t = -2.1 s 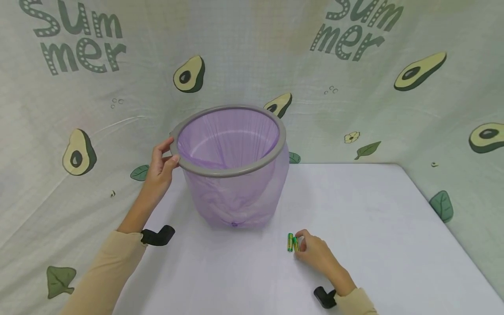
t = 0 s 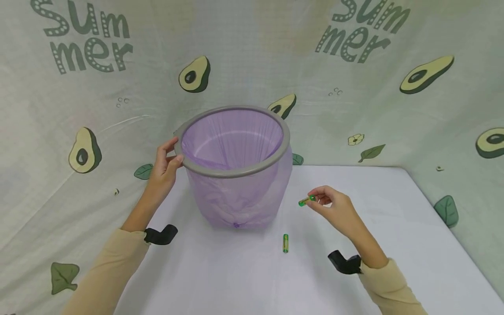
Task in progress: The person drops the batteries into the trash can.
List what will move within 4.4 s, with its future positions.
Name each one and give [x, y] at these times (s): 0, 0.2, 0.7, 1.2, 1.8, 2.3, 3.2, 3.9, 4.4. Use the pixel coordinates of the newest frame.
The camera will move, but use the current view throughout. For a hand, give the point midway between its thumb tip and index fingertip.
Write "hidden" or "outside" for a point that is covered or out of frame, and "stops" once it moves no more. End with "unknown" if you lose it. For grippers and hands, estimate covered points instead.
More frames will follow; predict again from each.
green and gold battery: [306, 200] [307, 191] [300, 164] [278, 217] [280, 222] [285, 216] [294, 148] hidden hidden
right hand: [311, 202] [310, 191] [302, 161] [294, 149] [287, 226] [291, 217] [302, 143] [293, 202] [287, 244]

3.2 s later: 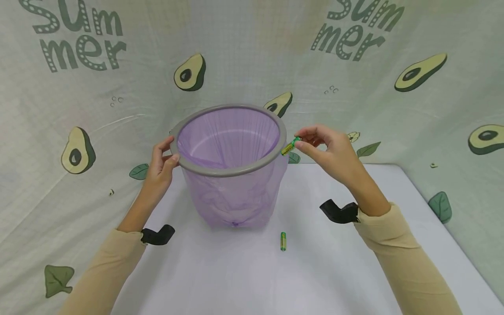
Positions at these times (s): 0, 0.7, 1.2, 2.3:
green and gold battery: [283, 242] [283, 242] [283, 240] [294, 213]
right hand: [298, 142] [290, 200] [284, 242] [297, 218]

